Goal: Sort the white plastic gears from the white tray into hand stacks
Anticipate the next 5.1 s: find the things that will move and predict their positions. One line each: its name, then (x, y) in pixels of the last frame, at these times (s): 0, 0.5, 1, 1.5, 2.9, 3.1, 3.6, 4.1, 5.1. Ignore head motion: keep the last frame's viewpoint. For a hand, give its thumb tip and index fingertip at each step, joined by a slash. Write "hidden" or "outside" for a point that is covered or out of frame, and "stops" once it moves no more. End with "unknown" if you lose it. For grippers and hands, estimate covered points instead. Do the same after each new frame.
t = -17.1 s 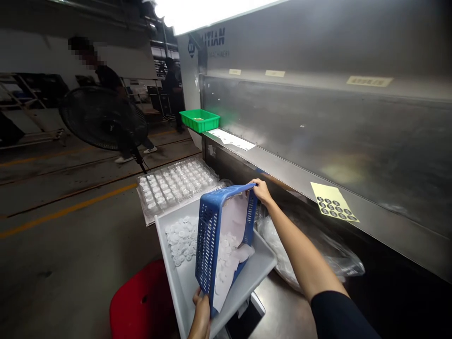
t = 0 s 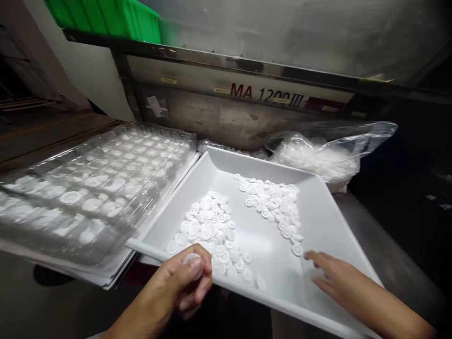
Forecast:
white plastic gear: (194, 265) (234, 229) (244, 233) (245, 232) (244, 231) (243, 232) (243, 233) (239, 230) (238, 228)
white plastic gear: (297, 250) (288, 231) (253, 219) (256, 220) (254, 220) (253, 221) (253, 222) (247, 219) (246, 217)
white plastic gear: hidden hidden hidden hidden hidden hidden (284, 227) (263, 221) (263, 222)
left hand: (204, 252)/(210, 275) (242, 222)/(251, 214) (249, 228)/(267, 216) (250, 227)/(267, 215) (248, 223)/(260, 217) (246, 223)/(259, 216) (248, 226)/(261, 217) (241, 221)/(250, 214) (238, 219)/(250, 211)
right hand: (306, 261)/(311, 257) (282, 247)/(292, 252) (275, 237)/(257, 223) (265, 232)/(259, 226) (277, 237)/(272, 232) (280, 243)/(274, 237) (293, 242)/(291, 240) (265, 218)/(265, 219) (297, 261)/(292, 256)

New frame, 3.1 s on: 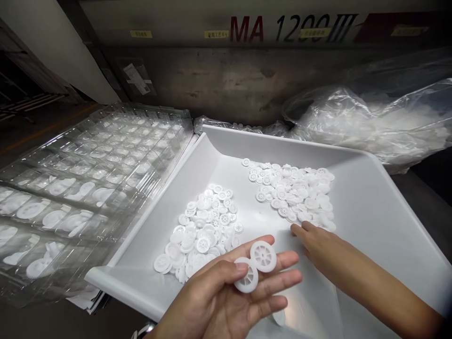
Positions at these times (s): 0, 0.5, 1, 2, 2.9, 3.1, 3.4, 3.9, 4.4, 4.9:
white plastic gear: (245, 275) (245, 277) (241, 263) (238, 262) (232, 253) (231, 252) (230, 252) (232, 253) (212, 244) (208, 245)
white plastic gear: (263, 256) (263, 258) (253, 244) (252, 243) (240, 234) (238, 233) (238, 234) (240, 236) (218, 225) (216, 226)
white plastic gear: hidden (309, 228) (280, 251) (280, 253) (265, 242) (262, 241) (262, 241) (263, 244) (239, 226) (235, 230)
white plastic gear: hidden hidden hidden (323, 236) (261, 275) (260, 273) (260, 271) (261, 273) (287, 223) hidden
left hand: (250, 261)/(274, 241) (252, 266)/(277, 243) (242, 256)/(260, 228) (236, 251)/(259, 226) (230, 244)/(247, 218) (230, 243)/(243, 218) (229, 240)/(245, 217) (233, 241)/(250, 218) (210, 235)/(213, 222) (209, 235)/(221, 211)
right hand: (303, 248)/(295, 239) (322, 250)/(320, 248) (285, 249)/(284, 246) (328, 275)/(320, 266) (254, 281)/(267, 281) (255, 268)/(271, 277) (270, 257)/(279, 274) (274, 291)/(263, 256) (286, 237)/(283, 240) (321, 259)/(325, 256)

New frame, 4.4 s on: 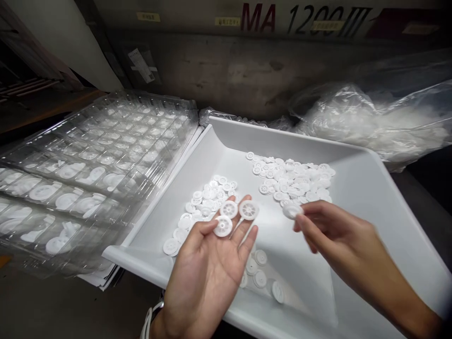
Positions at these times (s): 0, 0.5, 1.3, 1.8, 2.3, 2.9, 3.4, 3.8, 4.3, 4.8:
white plastic gear: (223, 226) (219, 227) (234, 232) (238, 233) (217, 222) (217, 225) (219, 225) (221, 226) stops
white plastic gear: (229, 209) (226, 210) (241, 216) (245, 217) (221, 206) (222, 207) (224, 207) (226, 209) stops
white plastic gear: (249, 210) (245, 214) (261, 224) (265, 226) (238, 209) (239, 212) (241, 214) (244, 215) stops
white plastic gear: hidden (321, 225) (263, 254) (266, 255) (269, 239) hidden hidden hidden hidden hidden
white plastic gear: hidden hidden hidden hidden hidden (309, 223) (299, 229) (299, 229) (284, 234) (273, 235)
left hand: (221, 218)/(224, 206) (221, 218)/(231, 197) (234, 221)/(249, 201) (237, 222)/(251, 204) (217, 216)/(223, 195) (216, 217)/(223, 194) (220, 216)/(228, 193) (222, 217)/(231, 194) (224, 217)/(232, 197) (220, 213)/(232, 195)
right hand: (292, 222)/(288, 225) (318, 246)/(322, 245) (258, 255)/(273, 268) (262, 255)/(277, 268) (265, 236)/(275, 251) (317, 238)/(318, 234) (316, 230)/(321, 228) (312, 232)/(308, 222) (289, 241)/(286, 233) (276, 244)/(269, 232)

